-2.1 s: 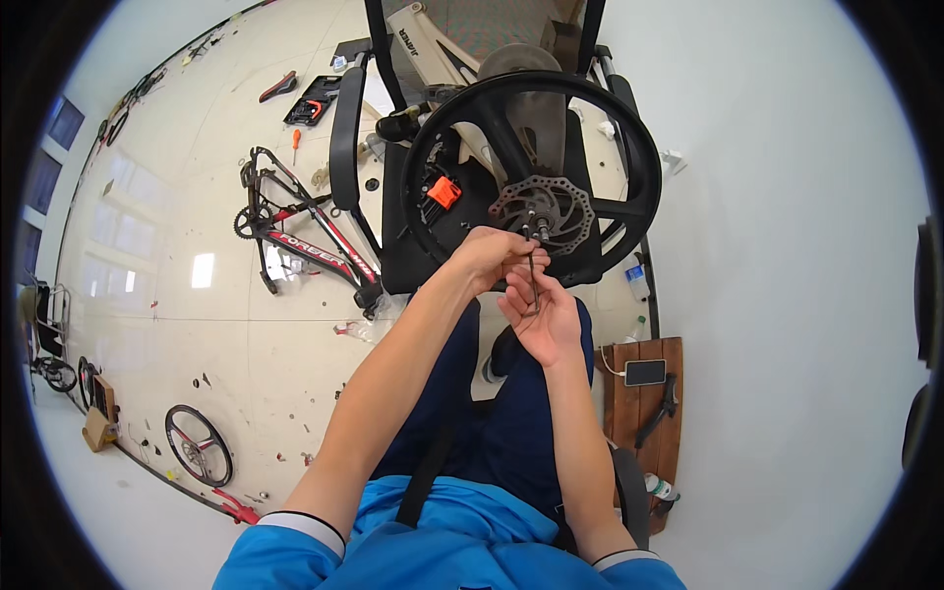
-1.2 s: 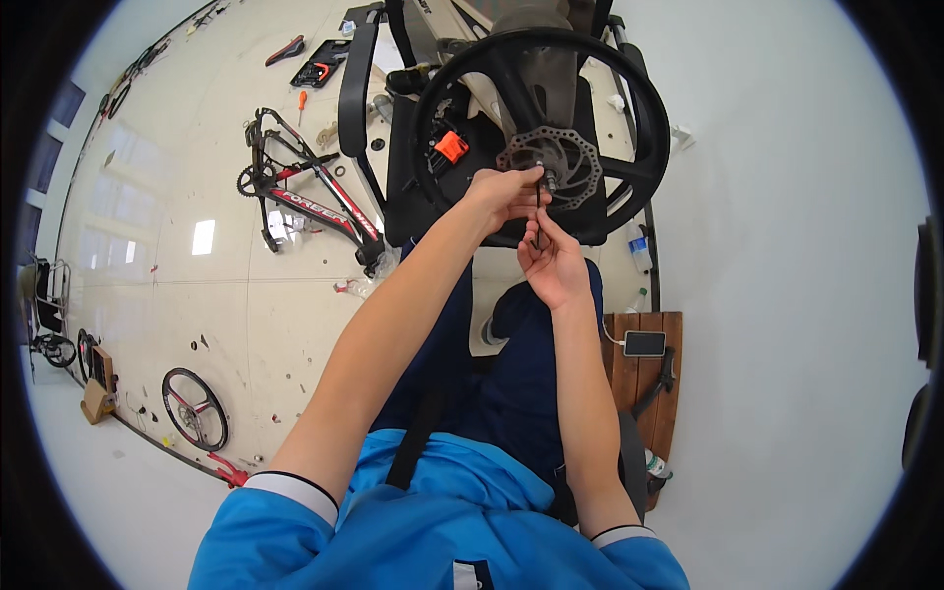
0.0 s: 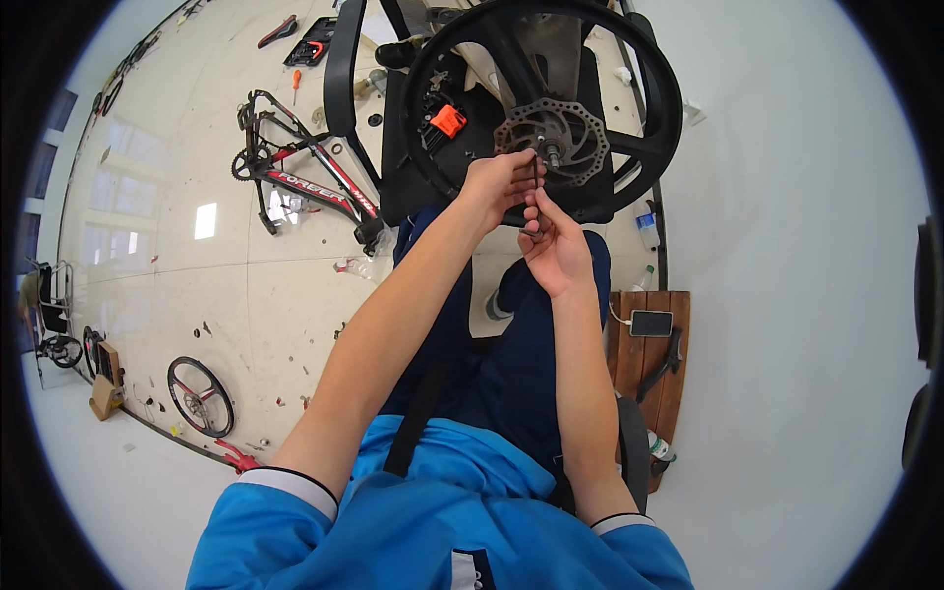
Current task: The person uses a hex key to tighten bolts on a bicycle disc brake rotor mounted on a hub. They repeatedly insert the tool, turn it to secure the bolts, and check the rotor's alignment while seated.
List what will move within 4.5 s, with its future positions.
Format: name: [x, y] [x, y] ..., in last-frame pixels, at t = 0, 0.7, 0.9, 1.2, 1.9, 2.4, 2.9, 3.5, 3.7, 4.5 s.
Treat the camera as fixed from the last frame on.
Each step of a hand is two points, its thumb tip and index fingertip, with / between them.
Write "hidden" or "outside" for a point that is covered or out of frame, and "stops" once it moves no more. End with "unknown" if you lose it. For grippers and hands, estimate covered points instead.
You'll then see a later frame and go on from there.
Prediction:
black L-shaped hex key: [535, 183] [538, 201] [533, 204] [547, 205] [517, 253] [528, 240] [546, 206] [541, 203] [541, 194] [546, 187]
left hand: [531, 151]/[537, 160] [537, 158]/[533, 168] [541, 155]/[536, 168] [542, 149]/[548, 165] [478, 166]/[470, 162] [477, 146]/[470, 157] [545, 153]/[545, 159] [542, 153]/[543, 154] [545, 149]/[540, 158] [546, 150]/[552, 162]
right hand: [547, 192]/[532, 197] [545, 195]/[531, 200] [538, 193]/[524, 199] [543, 193]/[539, 210] [529, 274]/[524, 291] [540, 258]/[525, 274] [551, 190]/[535, 195] [546, 186]/[524, 185] [549, 173]/[529, 171] [555, 174]/[545, 180]

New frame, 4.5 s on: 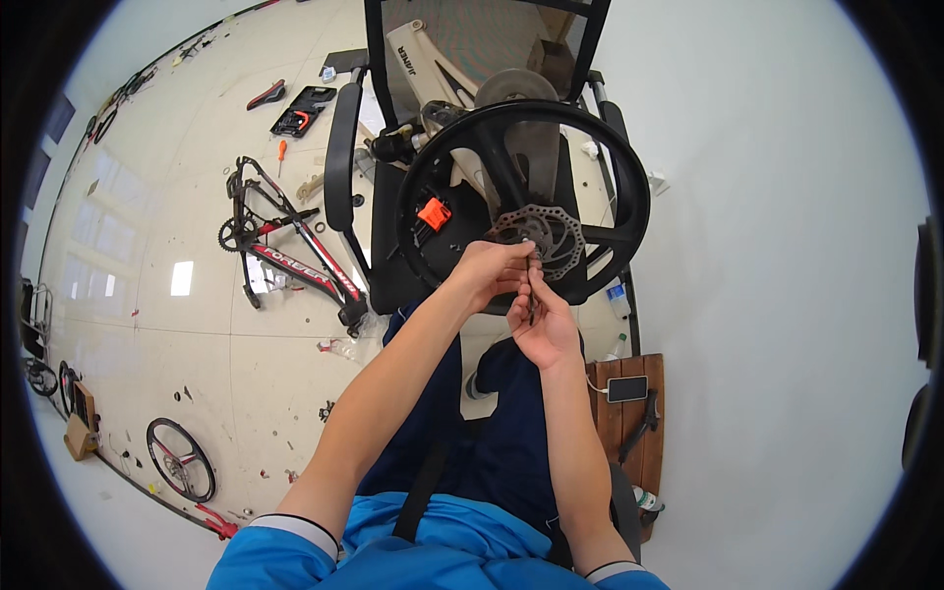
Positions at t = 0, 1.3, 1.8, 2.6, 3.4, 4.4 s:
black L-shaped hex key: [529, 283] [539, 283] [541, 283] [529, 281] [505, 366] [509, 367]
left hand: [528, 247]/[533, 257] [533, 247]/[537, 251] [536, 244]/[536, 252] [527, 239]/[530, 249] [473, 297]/[475, 308] [447, 249]/[435, 237]
right hand: [538, 270]/[529, 277] [551, 277]/[536, 275] [552, 278]/[538, 276] [539, 284]/[527, 289] [506, 386]/[513, 394] [510, 393]/[517, 401]

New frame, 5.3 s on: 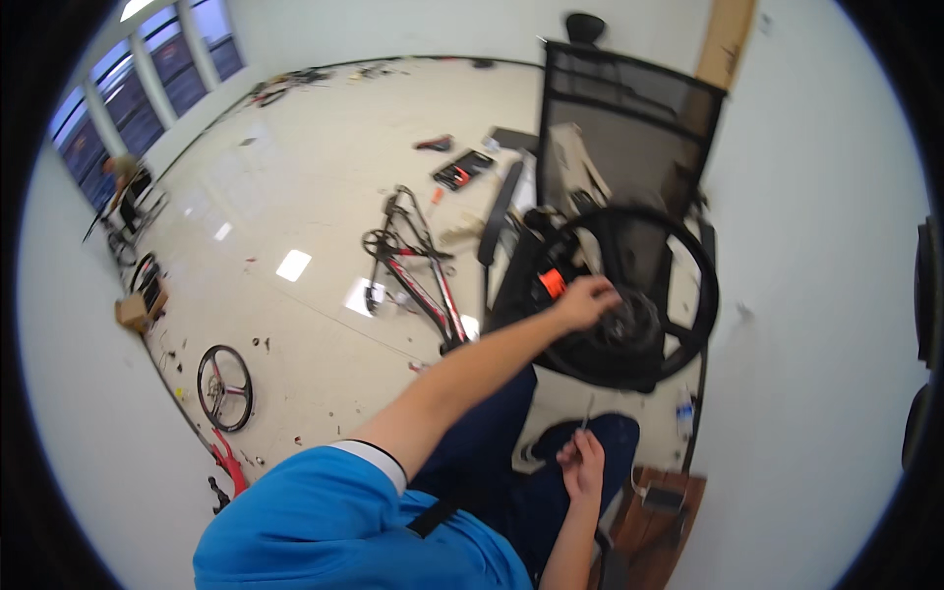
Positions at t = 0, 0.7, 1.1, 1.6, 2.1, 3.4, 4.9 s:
black L-shaped hex key: [587, 414] [587, 431] [587, 431] [582, 431] [571, 431] [607, 383] [607, 362]
left hand: [617, 297]/[615, 297] [602, 291]/[601, 295] [618, 293]/[612, 296] [540, 391]/[541, 389] [538, 373]/[535, 372] [613, 342]/[615, 344] [614, 333]/[611, 336]
right hand: [581, 434]/[577, 440] [578, 451]/[575, 458] [577, 449]/[575, 457] [573, 449]/[570, 456] [574, 447]/[563, 450] [598, 391]/[610, 379] [596, 397]/[601, 375]

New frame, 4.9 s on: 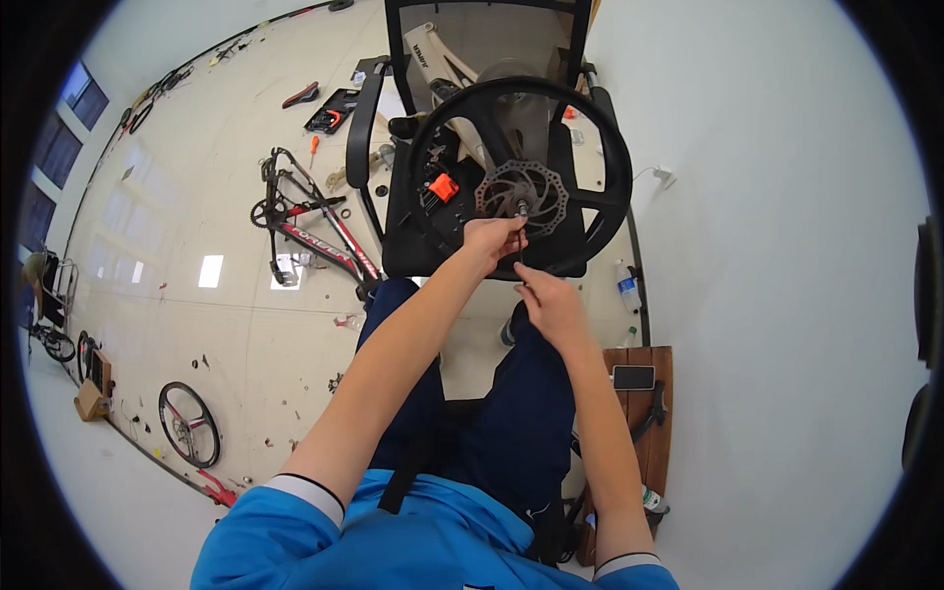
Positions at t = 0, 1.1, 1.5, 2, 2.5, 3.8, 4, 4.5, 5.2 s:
black L-shaped hex key: [522, 251] [524, 253] [515, 253] [486, 273] [485, 273] [535, 225] [531, 238] [520, 267] [503, 311]
left hand: [524, 219]/[521, 224] [525, 227]/[530, 235] [512, 219]/[512, 231] [484, 203]/[478, 207] [483, 204]/[478, 209] [513, 195]/[501, 175] [516, 189]/[501, 174] [463, 236]/[463, 235] [465, 240]/[468, 231]
right hand: [521, 292]/[520, 266] [525, 261]/[520, 257] [512, 278]/[509, 272] [504, 289]/[500, 286] [504, 289]/[499, 287] [547, 224]/[552, 232] [563, 265]/[562, 260] [545, 319]/[542, 311] [526, 295]/[523, 299]

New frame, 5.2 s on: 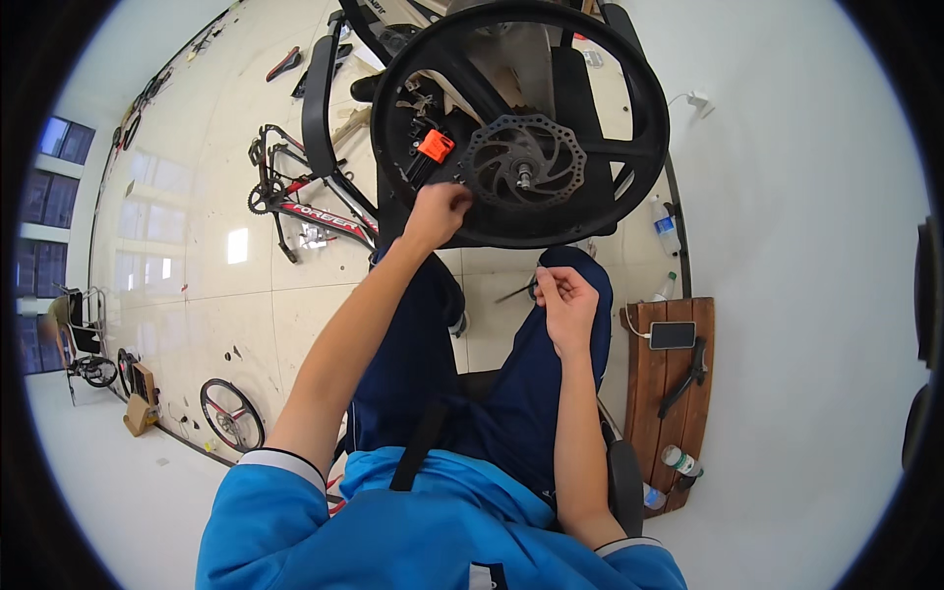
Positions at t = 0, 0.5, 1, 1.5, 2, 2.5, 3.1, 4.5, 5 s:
black L-shaped hex key: [516, 292] [511, 293] [525, 286] [526, 284] [518, 283] [506, 294] [496, 314] [503, 280] [509, 225]
small dark rotor bolt: hidden [464, 251] [490, 274] [492, 270] [489, 270] [487, 269] [487, 282] hidden hidden
left hand: [467, 203]/[470, 192] [458, 257]/[463, 249] [485, 275]/[491, 267] [485, 269]/[489, 261] [482, 268]/[481, 261] [479, 267]/[483, 259] [481, 266]/[484, 263] [503, 233]/[511, 234] [514, 174]/[520, 174]
right hand: [541, 272]/[539, 275] [560, 289]/[549, 292] [571, 291]/[561, 294] [574, 291]/[563, 294] [553, 297]/[550, 296] [537, 314]/[536, 319] [505, 339]/[507, 340] [495, 304]/[493, 308] [502, 240]/[496, 251]

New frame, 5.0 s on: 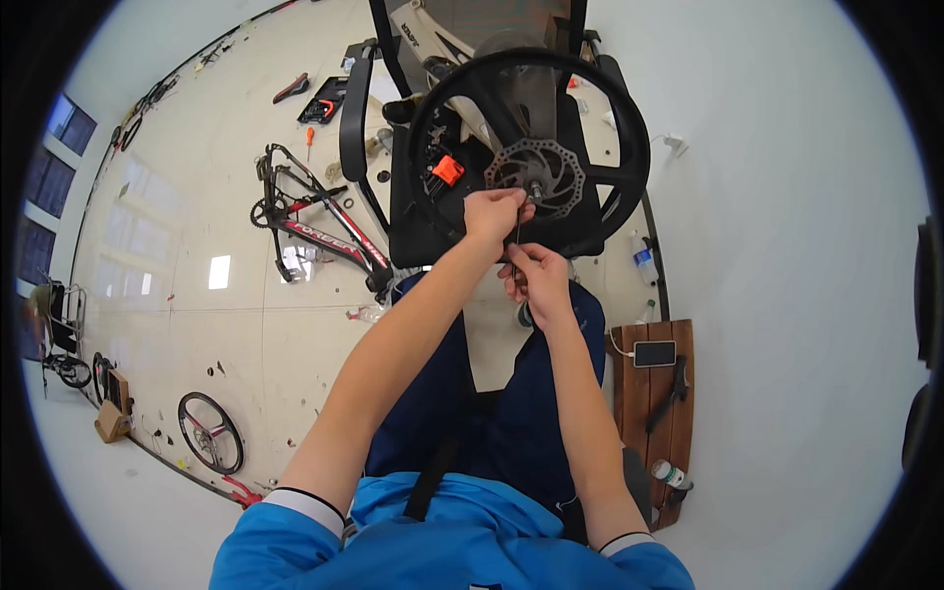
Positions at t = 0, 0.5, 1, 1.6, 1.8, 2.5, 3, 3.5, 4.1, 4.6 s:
black L-shaped hex key: [518, 233] [521, 220] [526, 226] [531, 217] [529, 218] [524, 218] [514, 223] [530, 221] [521, 229] [530, 232]
right hand: [512, 245]/[506, 256] [524, 235]/[515, 249] [528, 219]/[514, 232] [536, 235]/[535, 222] [525, 242]/[530, 244] [521, 243]/[523, 230] [524, 233]/[516, 222] [527, 229]/[516, 211] [522, 236]/[512, 215] [526, 225]/[525, 212]

